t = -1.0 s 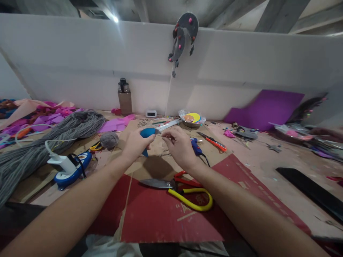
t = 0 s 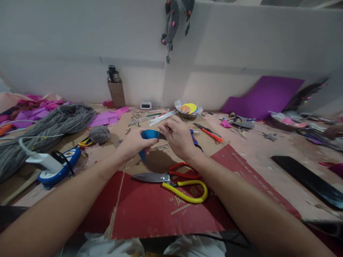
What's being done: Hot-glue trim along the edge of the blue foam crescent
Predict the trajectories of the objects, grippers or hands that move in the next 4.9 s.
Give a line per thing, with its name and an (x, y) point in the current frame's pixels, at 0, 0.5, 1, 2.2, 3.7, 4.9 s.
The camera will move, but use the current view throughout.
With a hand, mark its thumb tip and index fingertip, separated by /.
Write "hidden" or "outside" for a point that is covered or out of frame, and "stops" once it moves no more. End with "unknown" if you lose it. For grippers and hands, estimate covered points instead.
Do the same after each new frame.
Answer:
blue foam crescent: (148, 134) (150, 136) (147, 130) (148, 123) (129, 119) (137, 118)
gray yarn strand: (160, 144) (162, 143) (161, 146) (159, 144) (150, 145) (152, 144)
left hand: (158, 140)/(151, 141) (159, 142)/(155, 142) (152, 135)/(153, 123) (158, 138)/(158, 134) (142, 123)/(139, 122) (155, 132)/(152, 125)
right hand: (161, 125)/(163, 133) (160, 128)/(162, 135) (160, 128)/(163, 135) (158, 134)/(163, 137) (157, 141)/(154, 145) (163, 125)/(161, 135)

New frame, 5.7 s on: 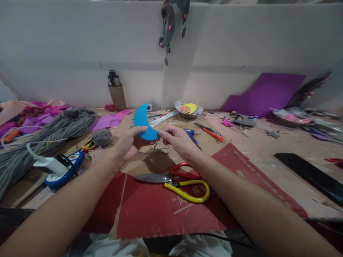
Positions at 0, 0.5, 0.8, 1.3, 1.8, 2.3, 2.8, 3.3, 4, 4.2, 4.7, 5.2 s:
blue foam crescent: (142, 121) (136, 123) (137, 125) (134, 126) (134, 126) (134, 126) (137, 127) (134, 125) (135, 126) (134, 125) (137, 127) (133, 125)
blue hot glue gun: (191, 135) (191, 135) (185, 133) (183, 123) (169, 133) (167, 135) (168, 133) stops
left hand: (151, 129)/(151, 128) (146, 126)/(145, 124) (148, 128)/(146, 125) (145, 129)/(143, 127) (144, 129)/(142, 128) (145, 129)/(143, 127) (148, 130)/(148, 129) (144, 129)/(143, 128) (146, 130)/(144, 129) (145, 129)/(143, 126) (148, 131)/(146, 128) (144, 127)/(143, 126)
right hand: (158, 132)/(163, 138) (186, 124)/(192, 129) (186, 138)/(190, 141) (183, 132)/(185, 127) (172, 144)/(173, 134) stops

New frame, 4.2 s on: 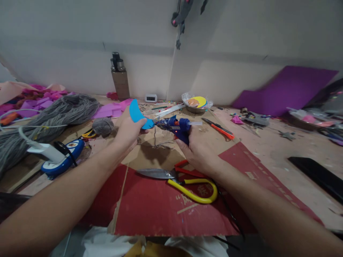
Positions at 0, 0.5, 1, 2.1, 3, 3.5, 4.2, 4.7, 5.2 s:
blue foam crescent: (137, 115) (140, 117) (136, 115) (139, 117) (127, 109) (133, 112) (140, 110) (145, 112) (147, 113)
blue hot glue gun: (179, 126) (180, 125) (179, 126) (194, 129) (201, 135) stops
gray yarn strand: (155, 141) (156, 141) (155, 140) (156, 142) (152, 137) (158, 139) (160, 139) (163, 140) (167, 142)
left hand: (149, 120)/(146, 116) (152, 122)/(150, 119) (148, 118)/(147, 117) (151, 120)/(149, 117) (140, 110)/(135, 110) (146, 115)/(141, 109) (154, 119)/(156, 116) (156, 123)/(157, 124) (157, 125)/(157, 127)
right hand: (177, 139)/(179, 129) (178, 138)/(180, 130) (178, 139)/(179, 129) (194, 132)/(202, 135) (153, 120)/(151, 120) (159, 120)/(156, 123) (160, 119)/(160, 123) (160, 121)/(162, 123) (159, 121)/(164, 127)

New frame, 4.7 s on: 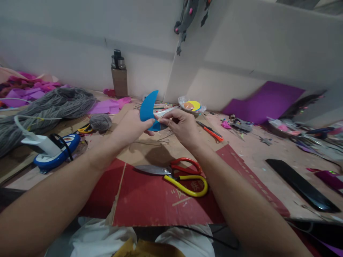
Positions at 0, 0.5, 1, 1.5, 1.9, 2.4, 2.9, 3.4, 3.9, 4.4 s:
blue foam crescent: (147, 110) (148, 111) (149, 109) (144, 130) (146, 123) (144, 117) (146, 119) (147, 119) (145, 117) (147, 119)
left hand: (157, 121)/(157, 122) (157, 123)/(157, 125) (158, 125)/(158, 125) (149, 105)/(154, 113) (160, 130)/(157, 126) (157, 120)/(152, 123) (159, 123)/(154, 126) (162, 123)/(157, 123) (159, 120)/(153, 121) (160, 124)/(154, 127)
right hand: (161, 120)/(162, 122) (160, 120)/(163, 125) (161, 117)/(165, 123) (162, 117)/(167, 121) (158, 123)/(163, 126) (164, 115)/(163, 113) (160, 117)/(162, 123) stops

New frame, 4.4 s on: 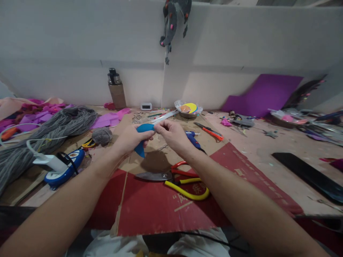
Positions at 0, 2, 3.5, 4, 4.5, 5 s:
blue foam crescent: (143, 129) (123, 117) (131, 121) (133, 122) (138, 126) (138, 125)
blue hot glue gun: (193, 138) (193, 138) (186, 137) (187, 115) (172, 127) (170, 130)
gray yarn strand: (163, 146) (144, 160) (146, 161) (148, 163) (152, 165) (153, 166)
left hand: (156, 132)/(151, 135) (133, 120)/(130, 120) (140, 123)/(139, 125) (141, 124)/(139, 126) (145, 129)/(144, 130) (145, 129)/(144, 130)
right hand: (154, 125)/(158, 131) (205, 214)/(213, 233) (186, 139)/(193, 142) (178, 128)/(181, 124) (168, 136)/(167, 128) (167, 139)/(164, 131)

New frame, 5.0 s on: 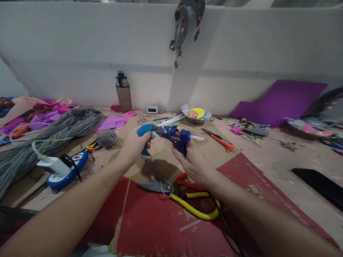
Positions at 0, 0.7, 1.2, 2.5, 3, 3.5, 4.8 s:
blue hot glue gun: (178, 137) (179, 136) (180, 135) (182, 136) (192, 129) (200, 146) (200, 146)
gray yarn strand: (158, 174) (156, 174) (156, 174) (156, 175) (156, 173) (153, 170) (164, 161)
right hand: (174, 146)/(171, 137) (174, 146)/(171, 137) (174, 146)/(172, 133) (175, 146)/(172, 135) (184, 136)/(186, 137) (199, 132)/(207, 139) (161, 130)/(160, 133)

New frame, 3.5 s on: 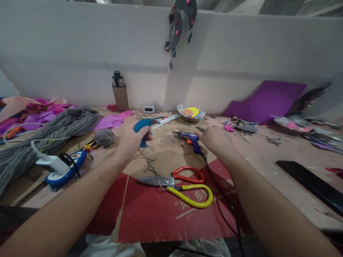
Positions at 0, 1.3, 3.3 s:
blue foam crescent: (141, 126) (145, 129) (153, 122)
gray yarn strand: (151, 166) (161, 157) (167, 154)
left hand: (150, 127)/(149, 127) (150, 134)/(152, 134) (144, 124)/(139, 121)
right hand: (194, 130)/(201, 136) (158, 128)/(157, 131) (164, 123)/(166, 128)

